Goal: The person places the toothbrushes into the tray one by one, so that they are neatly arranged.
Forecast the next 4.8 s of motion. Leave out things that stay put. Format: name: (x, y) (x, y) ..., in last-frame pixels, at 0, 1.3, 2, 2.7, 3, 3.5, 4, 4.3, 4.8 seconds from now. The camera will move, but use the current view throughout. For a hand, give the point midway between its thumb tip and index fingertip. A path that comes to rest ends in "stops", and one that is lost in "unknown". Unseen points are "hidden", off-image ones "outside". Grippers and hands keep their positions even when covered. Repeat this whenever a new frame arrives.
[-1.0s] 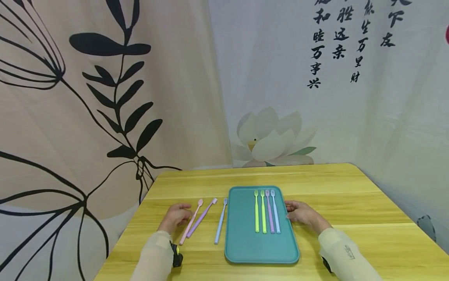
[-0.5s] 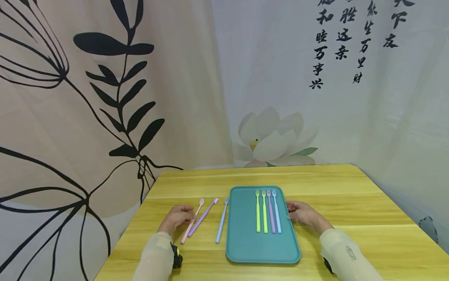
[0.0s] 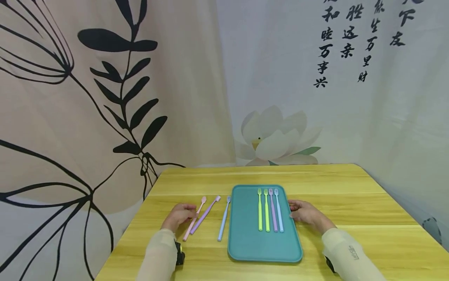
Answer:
pink toothbrush: (195, 219) (195, 217) (195, 216) (195, 209) (196, 207) (200, 200) (207, 197) (210, 196) (214, 195)
left hand: (193, 211) (194, 213) (194, 212) (193, 204) (195, 200) (198, 193) (205, 191) (208, 189) (212, 189)

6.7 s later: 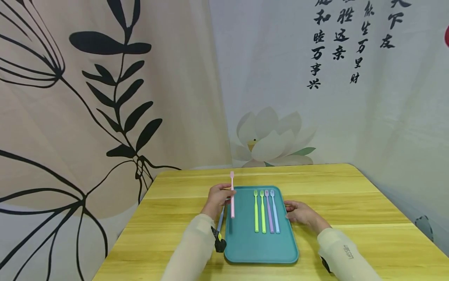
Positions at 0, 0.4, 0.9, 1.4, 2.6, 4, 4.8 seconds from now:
pink toothbrush: (232, 194) (237, 196) (242, 200) (245, 205) (249, 210) stops
left hand: (230, 188) (235, 190) (240, 195) (242, 198) (246, 203) (247, 208) (244, 203)

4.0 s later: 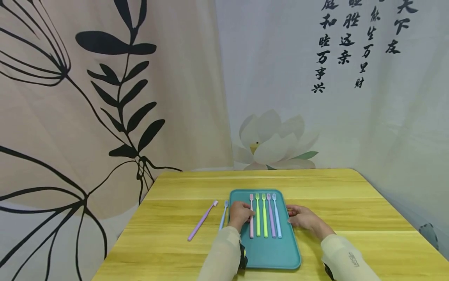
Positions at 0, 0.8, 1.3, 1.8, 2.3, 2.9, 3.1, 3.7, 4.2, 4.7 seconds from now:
left hand: (249, 211) (247, 206) (244, 200) (241, 191) (229, 184) (213, 186) (209, 189) (201, 196) (200, 206) (201, 213)

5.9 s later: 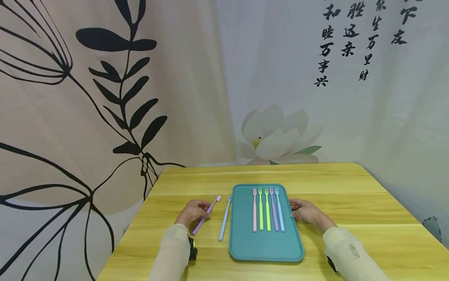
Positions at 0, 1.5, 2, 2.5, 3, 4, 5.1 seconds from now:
purple toothbrush: (206, 215) (207, 214) (206, 212) (206, 204) (209, 197) (218, 190) (233, 190)
left hand: (207, 211) (206, 211) (206, 208) (204, 200) (207, 191) (215, 184) (230, 185)

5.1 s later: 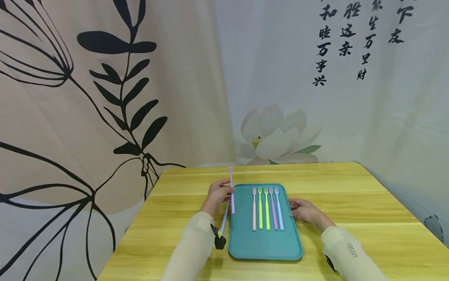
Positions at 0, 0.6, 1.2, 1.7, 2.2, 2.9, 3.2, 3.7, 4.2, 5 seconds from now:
purple toothbrush: (232, 190) (238, 194) (242, 199) (245, 203) (247, 205) (247, 207) stops
left hand: (229, 185) (235, 189) (238, 193) (242, 198) (244, 199) (244, 201) stops

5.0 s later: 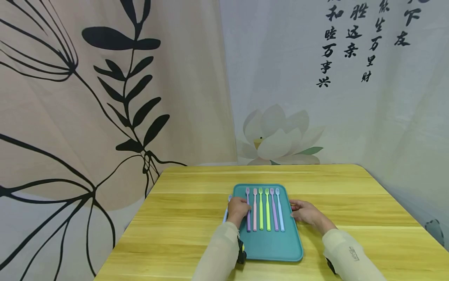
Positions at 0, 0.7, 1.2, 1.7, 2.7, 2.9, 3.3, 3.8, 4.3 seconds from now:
left hand: (245, 204) (244, 204) (239, 196) (228, 189) (220, 202) (221, 204) (222, 208) (222, 210) (223, 212)

